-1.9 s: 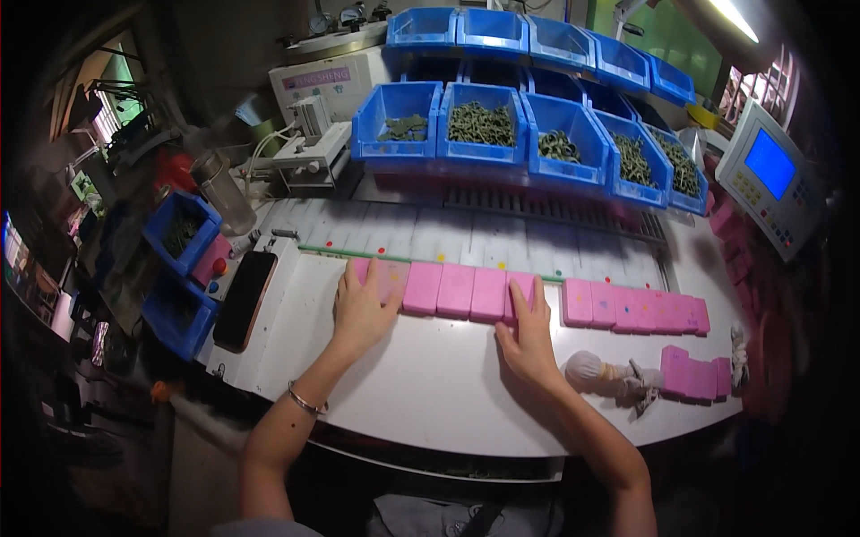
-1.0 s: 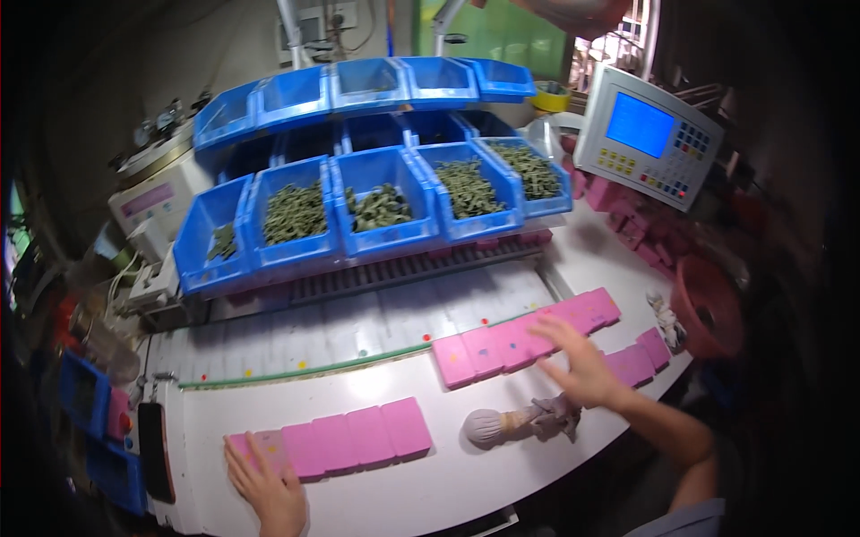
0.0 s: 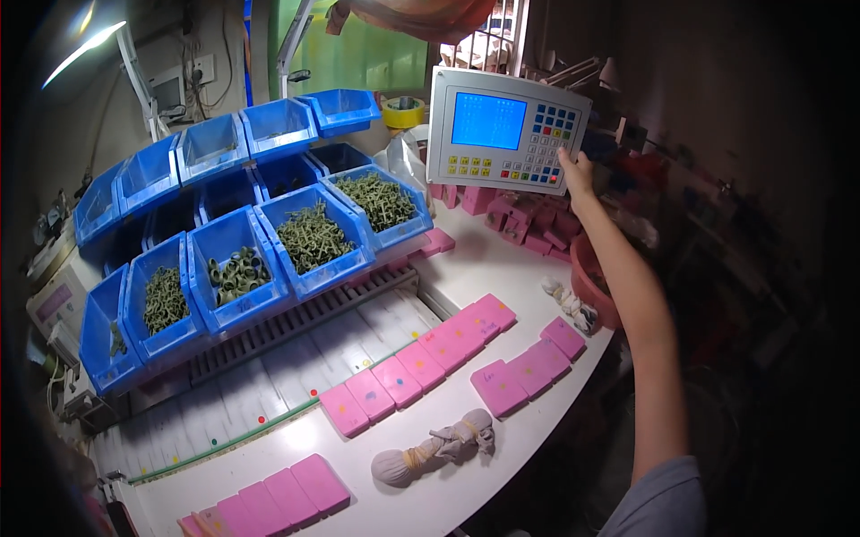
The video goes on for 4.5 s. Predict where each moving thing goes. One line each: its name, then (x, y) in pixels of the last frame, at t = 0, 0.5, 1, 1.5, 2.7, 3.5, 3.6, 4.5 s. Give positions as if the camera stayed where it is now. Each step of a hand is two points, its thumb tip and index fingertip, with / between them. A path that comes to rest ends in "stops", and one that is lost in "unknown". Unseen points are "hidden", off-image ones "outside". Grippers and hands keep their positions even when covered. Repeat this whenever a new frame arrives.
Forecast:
pink rubber mold: (320, 483) (320, 483) (320, 486) (371, 536) outside outside stops
right hand: (557, 146)/(561, 150) (400, 363)/(393, 329) (352, 499)/(298, 459) outside/(382, 534) outside (338, 518)/outside (335, 512)/outside outside

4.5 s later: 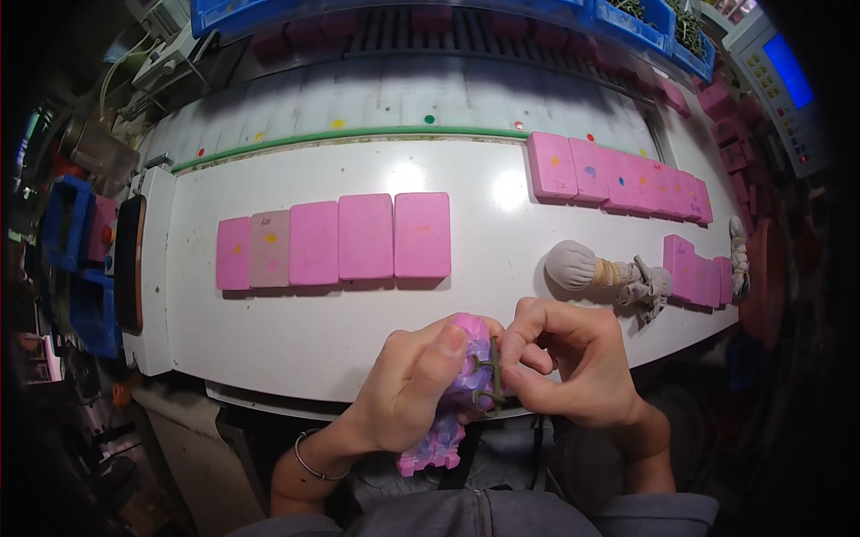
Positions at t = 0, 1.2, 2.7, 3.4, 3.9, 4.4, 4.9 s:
pink rubber mold: (451, 392) (459, 400) (537, 376) (490, 333) (484, 342) (481, 336) (486, 332)
gray cloth powder pouch: (606, 275) (606, 275) (606, 275) (546, 280) (520, 281) (525, 287) (513, 295)
green wax casting: (493, 372) (480, 353) hidden hidden hidden hidden hidden
left hand: (457, 326)/(501, 343) (475, 364)/(472, 341) (536, 331)/(525, 292) (463, 268)/(484, 250) (458, 260)/(491, 240) (436, 248)/(469, 230) (445, 240)/(467, 212)
right hand: (498, 380)/(507, 370) (503, 344)/(512, 351) (543, 291)/(521, 280) (565, 327)/(549, 256) (551, 327)/(528, 261) (540, 329)/(529, 280) (545, 336)/(527, 285)

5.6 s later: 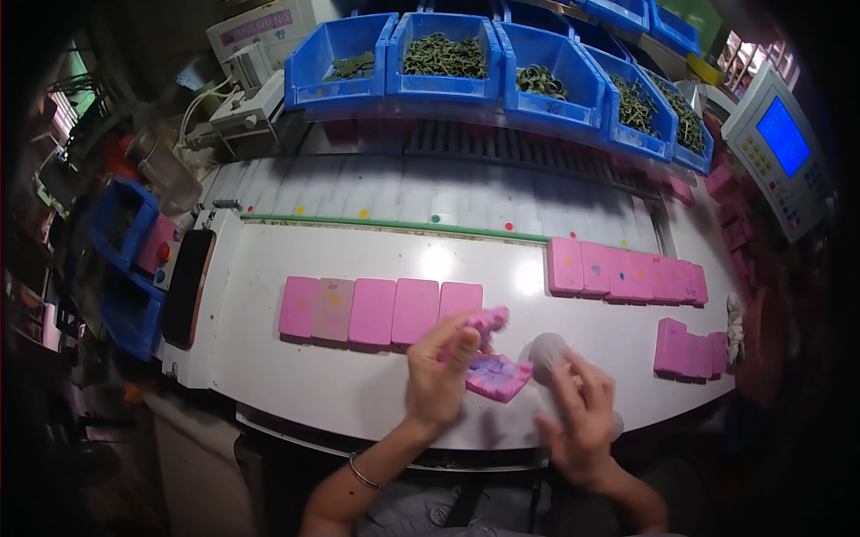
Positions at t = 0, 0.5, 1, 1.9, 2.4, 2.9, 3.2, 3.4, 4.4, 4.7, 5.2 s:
pink rubber mold: (489, 360) (483, 380) (293, 191) (271, 166) hidden hidden hidden hidden hidden hidden hidden
pink rubber mold: (461, 305) (461, 305) (469, 317) (485, 355) (486, 393) (481, 390) (452, 404) (427, 395) (465, 432) (465, 435) (465, 448)
green wax casting: hidden hidden hidden hidden hidden (477, 387) (431, 396) (419, 359) (494, 408) (496, 414) (496, 398)
left hand: (469, 330)/(493, 315) (520, 390)/(517, 323) (304, 178)/(321, 188) (494, 378)/(492, 318) (482, 424)/(481, 359) (456, 384)/(457, 350) (413, 404)/(466, 348) (363, 344)/(457, 339) (458, 399)/(494, 393) (464, 384)/(504, 394) (482, 423)/(490, 391)
right hand: (543, 414)/(551, 370) (507, 390)/(516, 358) (455, 352)/(483, 283) (466, 399)/(500, 324) (487, 408)/(485, 394) (515, 407)/(496, 385) (485, 445)/(465, 426) (489, 451)/(481, 454) (499, 409)/(506, 401) (501, 412)/(505, 405) (503, 403)/(517, 398)

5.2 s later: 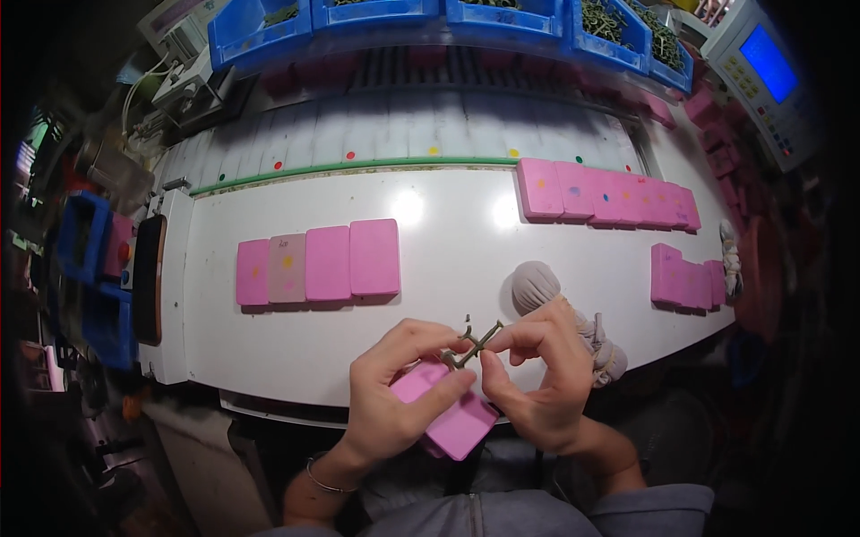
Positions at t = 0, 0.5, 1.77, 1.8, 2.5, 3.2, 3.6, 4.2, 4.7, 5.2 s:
pink rubber mold: (446, 411) (438, 404) (434, 357) (438, 356) (485, 366) (457, 344) (462, 350) (464, 349) (439, 306) (470, 339)
gray cloth powder pouch: (555, 305) (555, 305) (555, 305) (555, 305) (535, 301) (516, 298) (489, 308) (485, 323) (491, 363) (535, 331)
green wax casting: (474, 348) (464, 352) (585, 86) (585, 86) hidden hidden hidden hidden hidden hidden
left hand: (463, 378)/(466, 340) (453, 367)/(448, 344) (440, 314)/(437, 285) (437, 306)/(436, 283) (463, 306)/(503, 277) (436, 289)/(464, 276) (436, 277)/(460, 258) (423, 270)/(442, 254) (404, 261)/(417, 229) (415, 346)/(475, 270)
right hand: (484, 354)/(499, 347) (495, 354)/(501, 339) (598, 117)/(595, 109) (621, 48)/(615, 42) (504, 263)/(471, 286) (540, 349)/(517, 278) (517, 355)/(486, 298) (514, 365)/(484, 316) (530, 398)/(492, 359) (484, 360)/(489, 300)

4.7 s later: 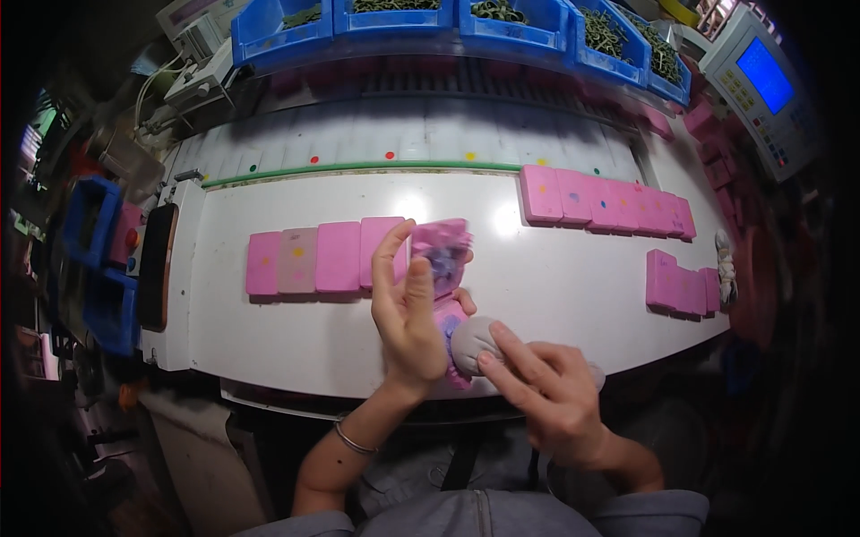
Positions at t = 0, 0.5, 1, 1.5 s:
pink rubber mold: (443, 298) (472, 329) (324, 237) (212, 129)
gray cloth powder pouch: (492, 353) (534, 319) stops
left hand: (412, 253)/(424, 226) (422, 329)/(478, 266) (276, 202)/(325, 199) (215, 129)/(198, 134)
right hand: (528, 392)/(492, 350) (485, 350)/(491, 292) (407, 298)/(427, 218) (396, 300)/(399, 219)

